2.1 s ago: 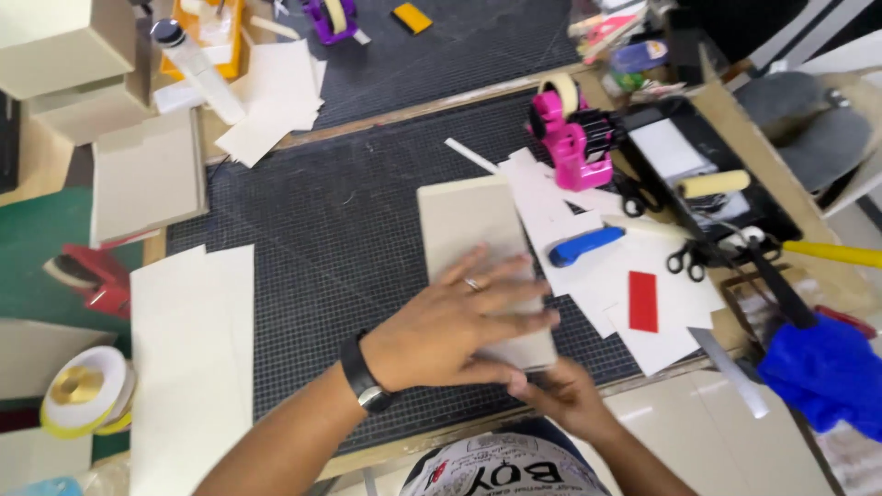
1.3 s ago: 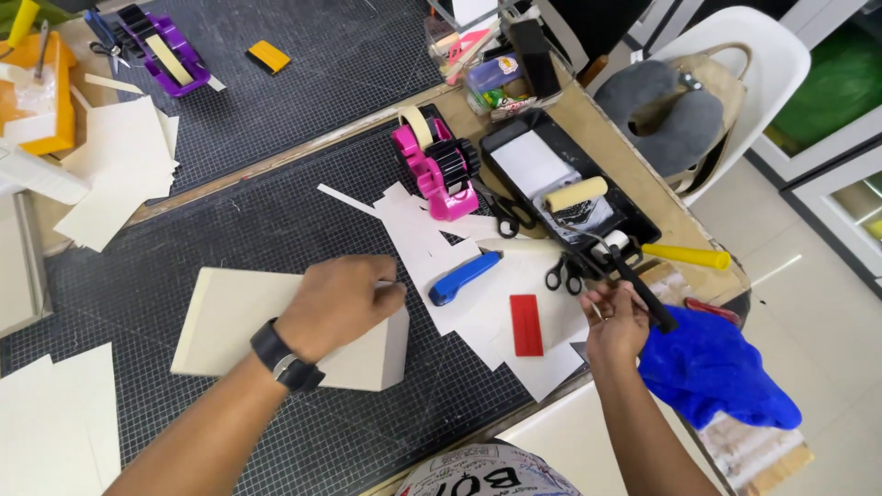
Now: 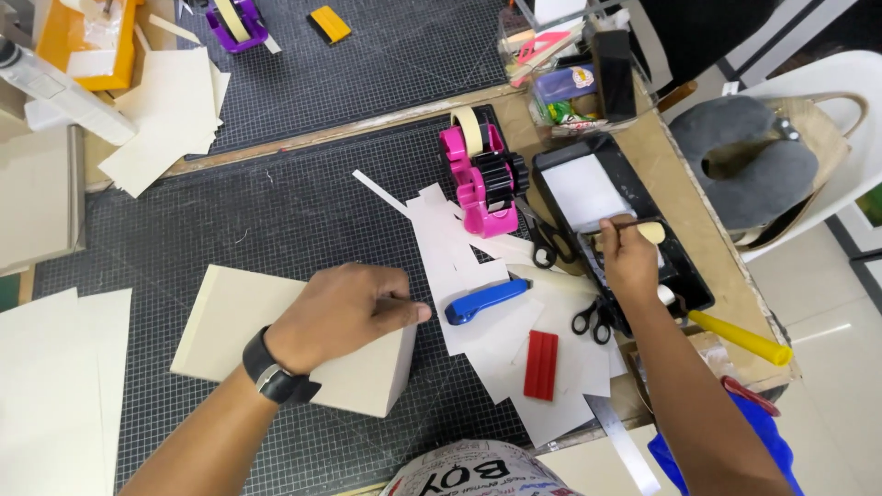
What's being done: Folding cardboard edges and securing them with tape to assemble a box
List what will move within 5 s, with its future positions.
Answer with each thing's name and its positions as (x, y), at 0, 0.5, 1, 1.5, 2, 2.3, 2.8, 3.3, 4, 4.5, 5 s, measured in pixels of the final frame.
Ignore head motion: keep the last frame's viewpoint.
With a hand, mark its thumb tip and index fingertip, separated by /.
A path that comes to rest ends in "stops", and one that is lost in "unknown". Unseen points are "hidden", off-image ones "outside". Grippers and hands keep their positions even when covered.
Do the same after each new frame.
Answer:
grey cardboard box: (296, 339) (280, 351) (283, 353) (283, 353) (281, 354) (276, 356) (277, 355) (275, 355) (275, 361) (277, 355) (279, 356)
long thin glue brush: (623, 226) (669, 313) outside (524, 468) (532, 437) (532, 408) (627, 234) (631, 224) (542, 431) (535, 416) (548, 352)
left hand: (418, 311)/(401, 318) (415, 323)/(387, 328) (417, 326)/(390, 334) (418, 323)/(383, 332) (407, 300)/(396, 332) (404, 293)/(395, 332) (404, 293)/(391, 336) (406, 295)/(392, 339) (401, 300)/(394, 345) (402, 292)/(394, 341) (403, 285)/(392, 337)
right hand: (608, 224)/(611, 231) (633, 295)/(630, 304) (450, 468)/(453, 459) (459, 432)/(450, 443) (466, 397)/(453, 420) (473, 365)/(456, 390) (607, 219)/(616, 233) (611, 215)/(613, 231) (485, 412)/(478, 404) (504, 409)/(476, 394) (499, 337)/(488, 338)

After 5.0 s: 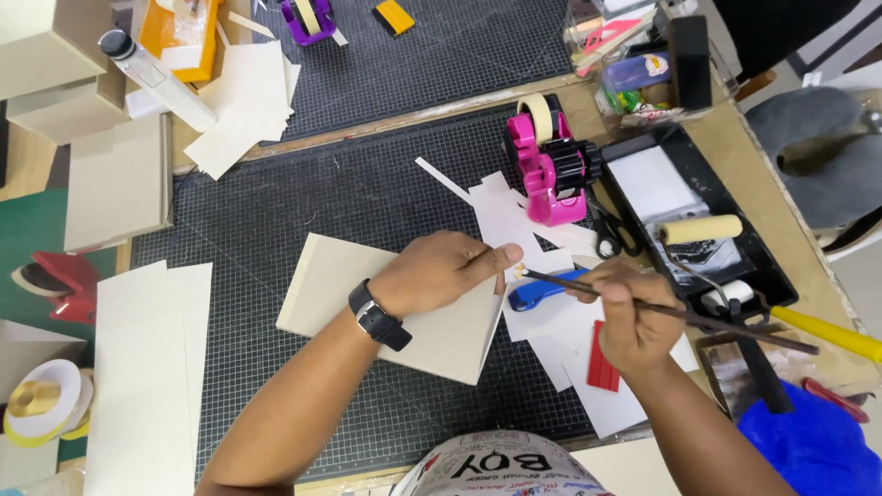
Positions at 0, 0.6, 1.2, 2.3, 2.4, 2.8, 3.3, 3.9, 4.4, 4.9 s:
grey cardboard box: (391, 306) (394, 303) (395, 302) (404, 340) (404, 345) (392, 358) (395, 361) (390, 328) (375, 310) (369, 320)
left hand: (513, 243)/(492, 296) (514, 238)/(493, 297) (512, 234)/(492, 295) (538, 371)/(498, 383) (540, 389)/(486, 386) (515, 459)/(479, 435) (517, 448)/(529, 425) (505, 394)/(569, 394) (384, 443)/(379, 381) (384, 418)/(390, 382)
right hand: (610, 294)/(593, 297) (619, 301)/(599, 303) (625, 287)/(600, 288) (630, 387)/(630, 380) (549, 429)/(542, 365) (501, 484)/(478, 464) outside/(494, 448) (451, 426)/(462, 385) (431, 386)/(438, 352) (436, 379)/(430, 352)

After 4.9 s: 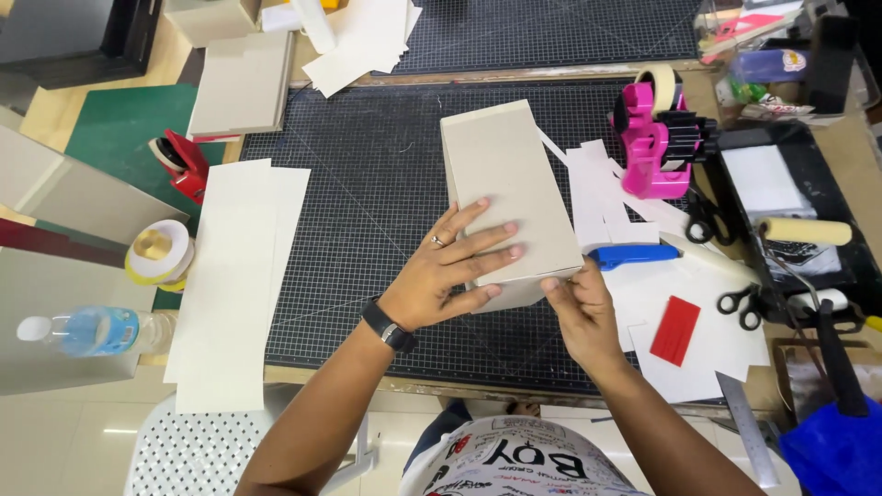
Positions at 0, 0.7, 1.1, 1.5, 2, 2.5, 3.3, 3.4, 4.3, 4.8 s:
grey cardboard box: (507, 207) (509, 203) (510, 203) (509, 201) (512, 204) (513, 203) (509, 202) (507, 202) (500, 188) (499, 185)
left hand: (507, 291)/(522, 258) (503, 288)/(521, 258) (506, 285)/(524, 259) (507, 283)/(523, 257) (510, 286)/(524, 257) (510, 286)/(526, 258) (505, 284)/(519, 257) (505, 284)/(518, 257) (497, 279)/(514, 250) (486, 284)/(488, 271)
right hand: (549, 278)/(548, 254) (558, 277)/(542, 255) (566, 273)/(541, 256) (568, 273)/(543, 260) (567, 274)/(543, 261) (563, 277)/(546, 264) (566, 274)/(589, 253) (560, 275)/(582, 255) (500, 289)/(484, 274) (508, 295)/(486, 288)

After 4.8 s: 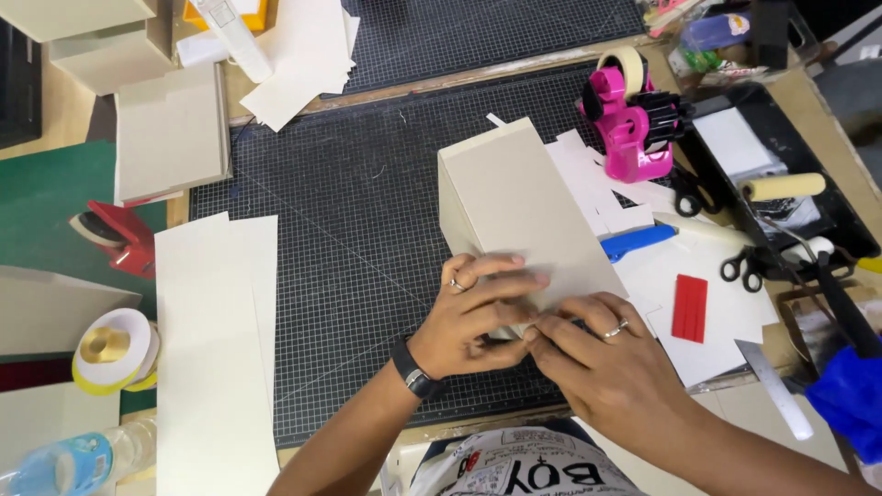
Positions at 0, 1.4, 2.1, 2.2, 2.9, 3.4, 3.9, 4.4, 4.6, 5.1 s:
grey cardboard box: (524, 227) (527, 219) (531, 226) (529, 220) (518, 234) (514, 244) (518, 243) stops
short piece of masking tape: hidden (652, 161) (652, 161) (654, 155) (629, 318) (544, 338) stops
left hand: (535, 341)/(533, 326) (528, 293)/(536, 292) (540, 323)/(532, 315) (537, 328)/(532, 319) (533, 343)/(524, 337) (527, 342)/(520, 325) (527, 339)/(537, 334) (534, 339)/(550, 335) (533, 340)/(552, 331) (548, 342)/(554, 329)
right hand: (564, 350)/(537, 347) (681, 93)/(662, 111) (672, 142)/(680, 146) (662, 146)/(672, 150) (649, 334)/(647, 328) (561, 372)/(555, 358) (556, 367)/(550, 353) (556, 367)/(552, 350) (557, 366)/(554, 353) (548, 348)/(531, 342)

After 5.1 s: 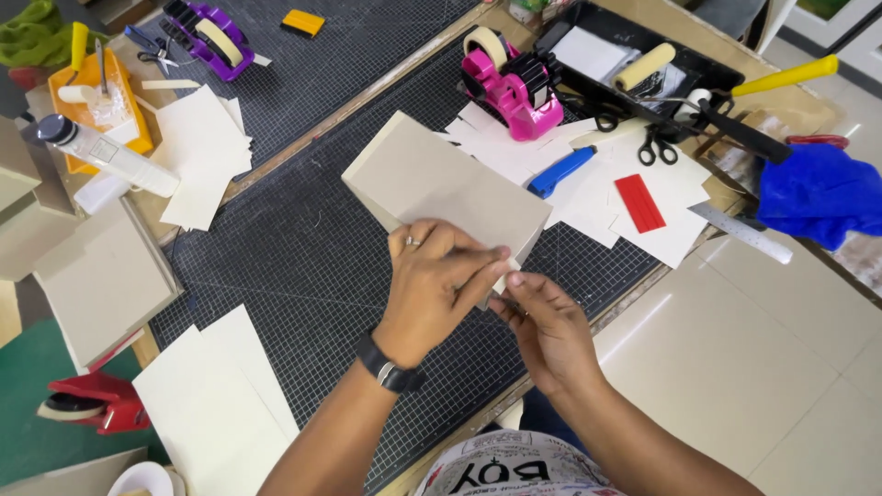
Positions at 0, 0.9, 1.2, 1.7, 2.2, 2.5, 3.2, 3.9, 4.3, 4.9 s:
grey cardboard box: (445, 201) (455, 200) (453, 196) (459, 204) (462, 211) (459, 206) (457, 196) (463, 179) (459, 173) (462, 168)
left hand: (504, 269)/(505, 258) (518, 263)/(512, 259) (518, 263)/(513, 259) (516, 268)/(513, 261) (512, 267)/(511, 261) (507, 260)/(508, 255) (519, 257)/(513, 236) (548, 269)/(525, 213) (539, 233)/(525, 201) (538, 227)/(525, 197)
right hand: (514, 280)/(500, 284) (515, 277)/(504, 295) (511, 276)/(500, 290) (513, 286)/(522, 295) (527, 266)/(551, 278) (522, 261)/(549, 274) (497, 284)/(534, 278) (564, 62)/(559, 48) (545, 40)/(530, 56) (528, 30)/(541, 49)

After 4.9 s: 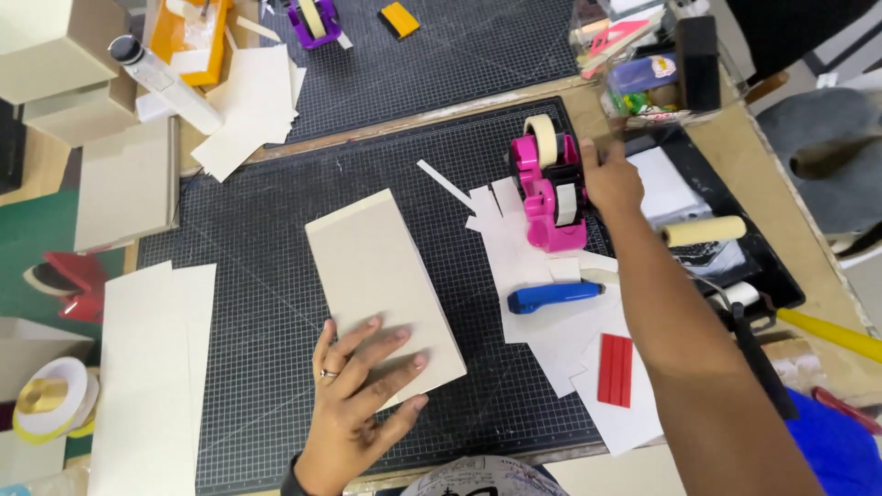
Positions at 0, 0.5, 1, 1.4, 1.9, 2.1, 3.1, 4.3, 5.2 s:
grey cardboard box: (384, 298) (376, 304) (372, 312) (370, 315) (371, 316) (372, 317) (377, 314) (377, 318) (382, 311)
short piece of masking tape: (566, 204) (570, 202) (520, 361) (461, 396) (451, 393) (449, 394) (444, 393) (451, 374) (449, 377)
left hand: (426, 396)/(426, 362) (413, 394)/(423, 372) (412, 376)/(436, 374) (408, 380)/(438, 374) (423, 390)/(439, 376) (426, 388)/(440, 377) (458, 377)/(440, 369) (445, 397)/(456, 353) (450, 396)/(463, 361)
right hand: (589, 140)/(599, 160) (576, 188)/(581, 194) (536, 386)/(529, 378) (479, 434)/(464, 404) (468, 437)/(456, 404) (468, 437)/(455, 405) (461, 437)/(449, 404) (453, 396)/(443, 397) (446, 387)/(437, 393)

